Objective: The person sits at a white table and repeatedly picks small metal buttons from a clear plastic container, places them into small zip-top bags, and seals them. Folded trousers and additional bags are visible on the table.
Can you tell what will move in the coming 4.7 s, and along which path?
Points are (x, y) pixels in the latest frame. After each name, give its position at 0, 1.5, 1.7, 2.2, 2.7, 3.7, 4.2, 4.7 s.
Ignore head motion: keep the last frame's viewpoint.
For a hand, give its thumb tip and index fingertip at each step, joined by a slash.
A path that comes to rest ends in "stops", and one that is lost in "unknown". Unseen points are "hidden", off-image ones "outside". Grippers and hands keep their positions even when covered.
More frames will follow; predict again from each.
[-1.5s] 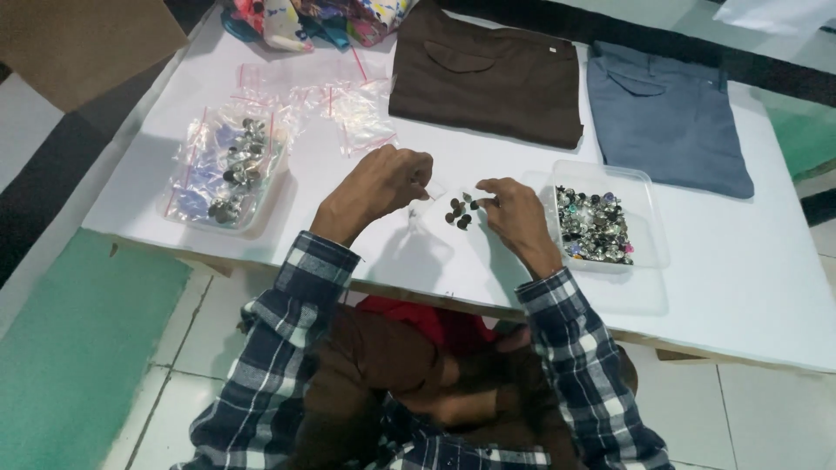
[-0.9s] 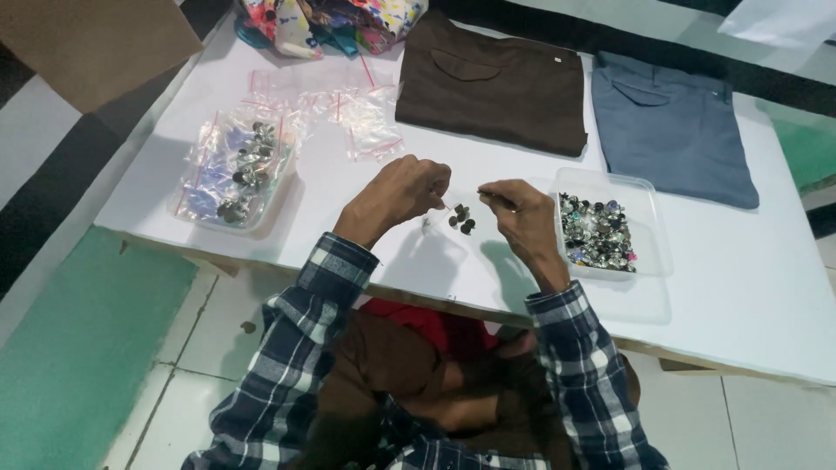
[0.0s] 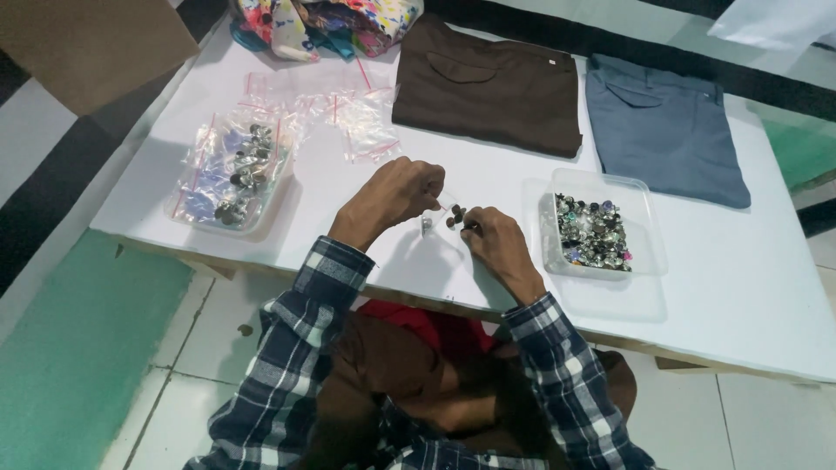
bunch of dark metal buttons: (457, 217) (457, 217) (457, 217) (457, 217) (473, 205) (427, 222) (435, 227) (445, 232)
left hand: (431, 207)/(433, 198) (443, 212)/(445, 202) (443, 213)/(445, 203) (423, 204)/(428, 197) (428, 205)/(429, 198) (424, 204)/(427, 197) (442, 208)/(448, 187) (461, 214)/(453, 207)
right hand: (465, 235)/(465, 222) (476, 227)/(475, 216) (482, 211)/(481, 197) (466, 211)/(458, 195) (470, 210)/(469, 197) (465, 195)/(463, 186) (455, 211)/(454, 201) (471, 215)/(474, 186)

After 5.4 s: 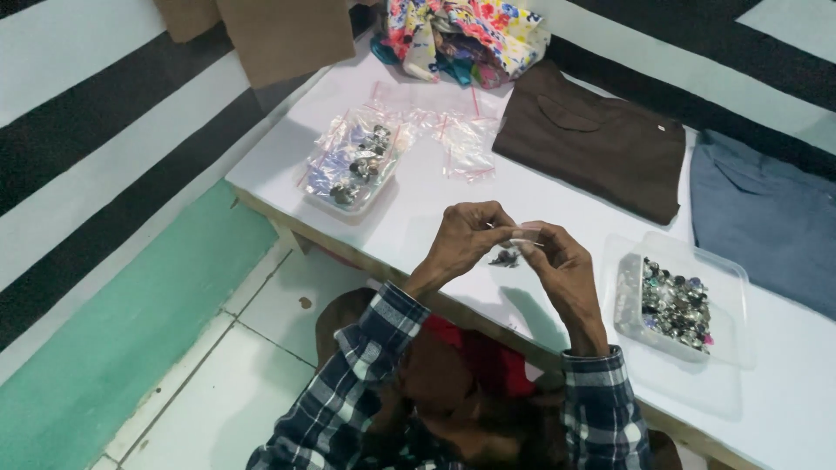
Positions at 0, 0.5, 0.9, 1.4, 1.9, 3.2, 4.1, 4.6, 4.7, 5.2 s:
small clear zip-top bag: (508, 251) (370, 185) (340, 181) (341, 181) (340, 180) (335, 192) stops
bunch of dark metal buttons: (506, 257) (384, 189) (342, 184) (339, 185) (340, 184) (343, 190) stops
left hand: (519, 233)/(520, 229) (350, 161)/(346, 163) (318, 168)/(312, 148) (317, 163)/(320, 145) (316, 159)/(316, 139) (463, 197)/(464, 176) (644, 282)/(646, 282) (636, 285)/(646, 288) (644, 283)/(656, 287) (653, 278)/(673, 278)
right hand: (520, 245)/(523, 224) (385, 177)/(397, 166) (348, 186)/(355, 161) (341, 205)/(346, 173) (339, 205)/(346, 169) (581, 217)/(590, 195) (708, 317)/(693, 305) (701, 286)/(695, 276) (712, 283)/(706, 273) (709, 305)/(692, 299)

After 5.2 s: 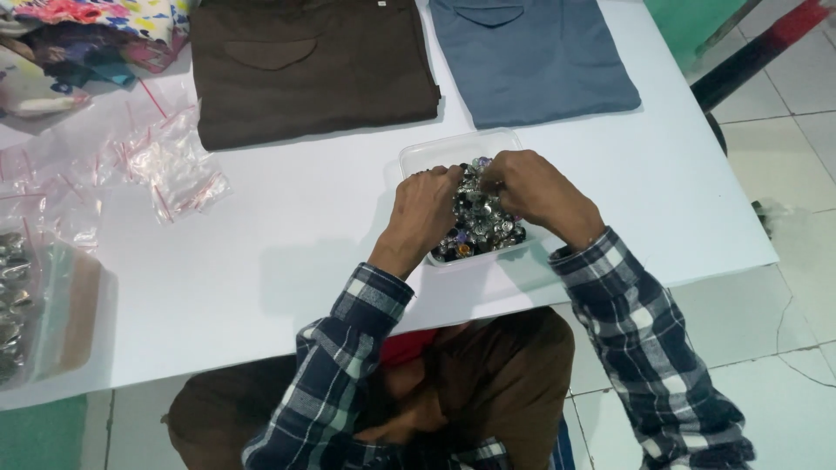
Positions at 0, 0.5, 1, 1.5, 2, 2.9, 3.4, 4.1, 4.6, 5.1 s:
left hand: (436, 197)/(455, 183) (460, 198)/(467, 167) (460, 192)/(468, 177) (456, 186)/(464, 170) (450, 188)/(465, 164) (446, 192)/(461, 173) (444, 194)/(455, 178) (449, 193)/(463, 179) (461, 200)/(470, 186) (459, 186)/(469, 177)
right hand: (498, 191)/(484, 191) (478, 184)/(474, 181) (486, 182)/(479, 181) (483, 191)/(473, 180) (489, 200)/(484, 201) (475, 191)/(475, 192) (470, 190)/(457, 185) (477, 187)/(467, 175) (470, 188)/(474, 180) (481, 209)/(478, 202)

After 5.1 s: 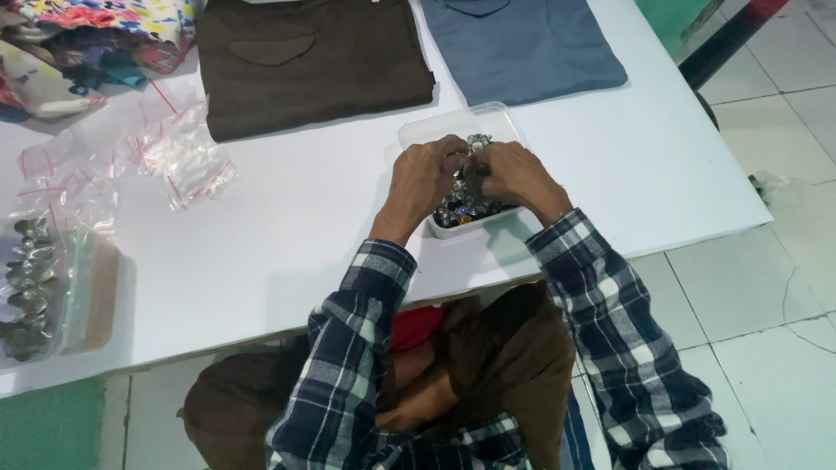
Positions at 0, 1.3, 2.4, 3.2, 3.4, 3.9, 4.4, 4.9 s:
left hand: (457, 158)/(466, 149) (415, 179)/(446, 144) (426, 172)/(443, 155) (418, 181)/(435, 175) (420, 188)/(441, 185) (427, 179)/(442, 171) (439, 182)/(444, 169) (423, 186)/(442, 159)
right hand: (479, 181)/(476, 176) (474, 186)/(451, 180) (479, 196)/(472, 190) (463, 190)/(456, 181) (461, 181)/(450, 177) (459, 176)/(451, 173) (451, 175)/(443, 172) (469, 175)/(468, 172)

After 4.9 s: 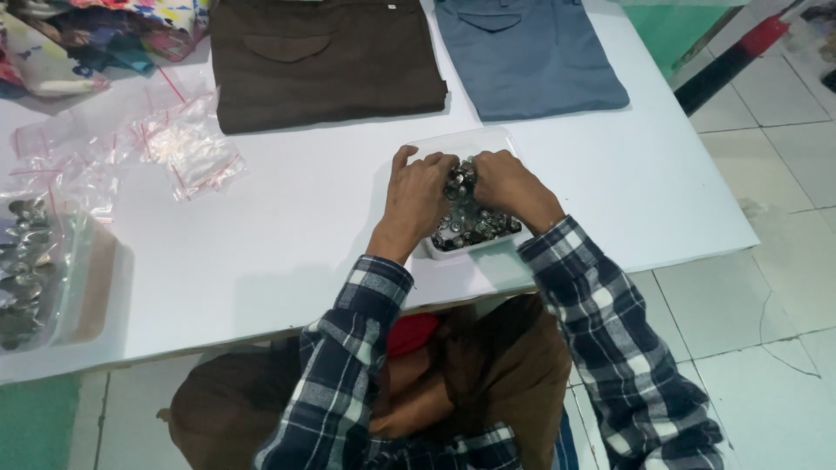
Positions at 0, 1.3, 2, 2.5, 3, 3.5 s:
small metal button: hidden hidden (460, 178) (463, 179) (412, 161) (333, 210)
left hand: (434, 192)/(455, 166) (433, 192)/(451, 172) (445, 188)/(457, 183) (450, 179)/(461, 176) (410, 164)/(412, 156) (324, 214)/(327, 209)
right hand: (479, 184)/(477, 181) (473, 197)/(462, 185) (464, 184)/(457, 172) (471, 184)/(462, 172) (421, 166)/(411, 153) (344, 211)/(341, 204)

